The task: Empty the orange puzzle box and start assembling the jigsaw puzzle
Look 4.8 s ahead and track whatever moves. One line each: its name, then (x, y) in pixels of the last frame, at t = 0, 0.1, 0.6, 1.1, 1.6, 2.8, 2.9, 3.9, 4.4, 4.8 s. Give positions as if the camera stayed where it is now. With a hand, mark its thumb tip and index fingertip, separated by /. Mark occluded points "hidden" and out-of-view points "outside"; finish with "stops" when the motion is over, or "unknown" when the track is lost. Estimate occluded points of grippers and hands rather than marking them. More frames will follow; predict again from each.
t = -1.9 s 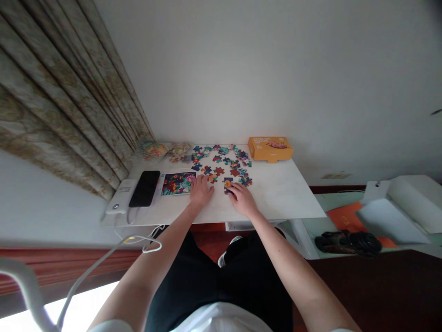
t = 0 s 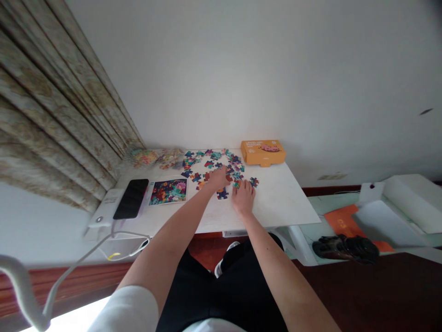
dark blue puzzle piece: (222, 195) (222, 195) (222, 195) (222, 195) (222, 195) (219, 198) (218, 198) (217, 197) (215, 197) (213, 195)
teal and orange puzzle piece: (238, 184) (238, 185) (238, 184) (235, 188) (233, 200) (232, 198) (234, 196) hidden hidden hidden
red-brown puzzle piece: (228, 177) (227, 177) (217, 174) stops
left hand: (227, 183)/(226, 172) (227, 182)/(227, 171) (215, 176)/(219, 171) (205, 205)/(211, 195) (210, 208)/(213, 202) (221, 208)/(218, 193) (219, 208)/(218, 194) (214, 203)/(216, 194) (213, 205)/(219, 198) (215, 204)/(222, 197)
right hand: (236, 186)/(239, 180) (237, 187)/(241, 180) (237, 188)/(241, 179) (236, 188)/(235, 184) (234, 198)/(236, 195) (219, 200)/(221, 195) (218, 200)/(219, 197) (224, 198)/(221, 194) stops

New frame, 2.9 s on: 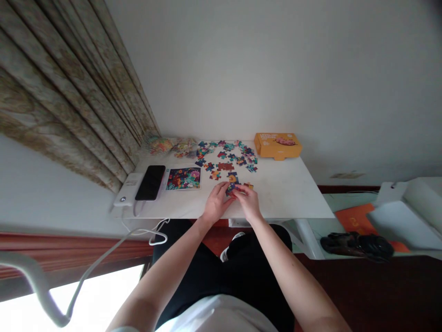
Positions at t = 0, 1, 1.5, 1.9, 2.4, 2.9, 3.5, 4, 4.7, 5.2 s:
dark blue puzzle piece: (231, 187) (230, 186) (228, 186) (226, 184) stops
red-brown puzzle piece with blue spots: (222, 166) (222, 166) (222, 166) (222, 166) (222, 165) (223, 165) (224, 185) (224, 191) stops
left hand: (232, 197)/(231, 183) (226, 192)/(228, 184) (226, 193)/(231, 187) (227, 193)/(234, 187) (220, 170)/(222, 161) (219, 172)/(222, 162) (222, 180)/(223, 176) (224, 197)/(225, 187) (224, 196)/(229, 189) (212, 183)/(217, 174)
right hand: (231, 189)/(232, 186) (237, 188)/(233, 184) (236, 188)/(233, 184) (235, 187)/(233, 183) (239, 184)/(237, 181) (238, 184)/(237, 181) (235, 188)/(231, 183) (235, 188)/(230, 183) (238, 187)/(234, 181) (248, 189)/(247, 185)

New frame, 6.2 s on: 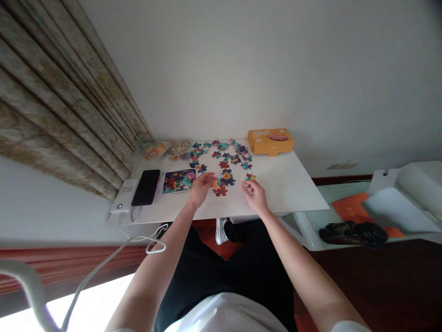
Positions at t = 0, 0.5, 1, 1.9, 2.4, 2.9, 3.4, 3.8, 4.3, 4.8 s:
orange puzzle piece: (215, 184) (232, 186) (229, 189) (228, 190) (231, 189) (245, 191) (248, 189) (248, 188) (248, 188) (249, 184)
blue puzzle piece with orange edge: (202, 168) (202, 168) (202, 168) (202, 168) (202, 168) (202, 168) (203, 167) (204, 166) (213, 178) (230, 196)
left hand: (214, 181)/(213, 175) (223, 191)/(224, 182) (223, 195)/(227, 190) (223, 195)/(227, 188) (222, 195)/(227, 188) (222, 194)/(226, 192) (203, 172)/(206, 165) (203, 172)/(206, 164) (221, 175)/(218, 173) (230, 189)/(226, 187)
right hand: (242, 185)/(241, 184) (234, 185)/(235, 183) (232, 189)/(233, 190) (229, 195)/(226, 191) (230, 194)/(228, 187) (247, 193)/(243, 189) (244, 193)/(243, 188) (245, 191)/(243, 187) (244, 191)/(246, 185) (232, 199)/(228, 192)

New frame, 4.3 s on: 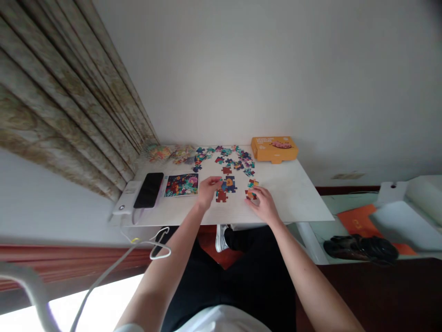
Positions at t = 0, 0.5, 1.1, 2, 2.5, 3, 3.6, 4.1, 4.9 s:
orange puzzle piece: (250, 195) (252, 191) (252, 191) (252, 191) (250, 194) (248, 199) (232, 203) stops
blue puzzle piece with orange edge: (215, 184) (232, 203) (231, 197) (226, 190) stops
left hand: (223, 181)/(221, 178) (232, 195)/(228, 193) (224, 201)/(227, 191) (224, 199)/(230, 191) (222, 200)/(229, 191) (219, 199)/(226, 191) (221, 200)/(229, 195) stops
right hand: (246, 198)/(248, 192) (233, 206)/(230, 198) (232, 199)/(231, 194) (233, 197)/(229, 194) (255, 201)/(250, 190) (249, 202)/(245, 193) (233, 207)/(230, 201) (232, 210)/(226, 204) (231, 205)/(226, 202)

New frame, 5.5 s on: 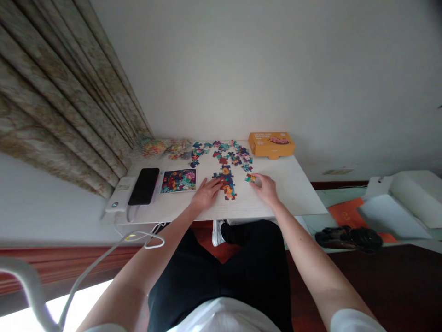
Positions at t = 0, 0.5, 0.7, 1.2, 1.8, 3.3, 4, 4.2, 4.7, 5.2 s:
teal and orange puzzle piece: (250, 178) (242, 200) (233, 204) (230, 205) stops
red-brown puzzle piece: (223, 160) (223, 160) (223, 160) (223, 160) (223, 160) (223, 160) (223, 153) (218, 147) (215, 194) (216, 196)
left hand: (217, 190)/(224, 185) (219, 197)/(228, 190) (220, 197)/(228, 190) (220, 200)/(231, 197) (222, 203)/(231, 200) (222, 195)/(228, 193) (223, 160)/(218, 151) (219, 153)/(218, 146) (215, 195)/(215, 189) (215, 195)/(219, 191)
right hand: (252, 181)/(252, 175) (243, 205)/(241, 198) (234, 209)/(231, 201) (233, 209)/(228, 204) (232, 212)/(228, 206) (229, 192)/(227, 187) (227, 191)/(228, 184) (228, 192)/(227, 186) (228, 195)/(226, 188) (227, 198)/(225, 189)

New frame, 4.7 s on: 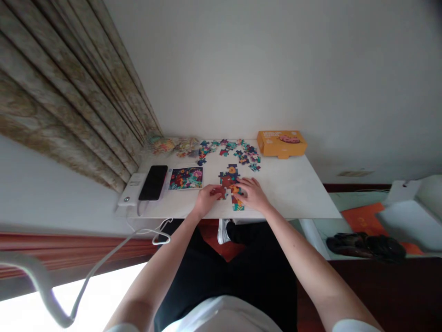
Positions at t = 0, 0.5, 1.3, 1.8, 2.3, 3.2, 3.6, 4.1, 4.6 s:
left hand: (221, 193)/(221, 188) (221, 194)/(225, 189) (222, 198)/(225, 191) (220, 204)/(223, 191) (224, 190)/(223, 184) (221, 194)/(226, 185) (224, 198)/(232, 190) stops

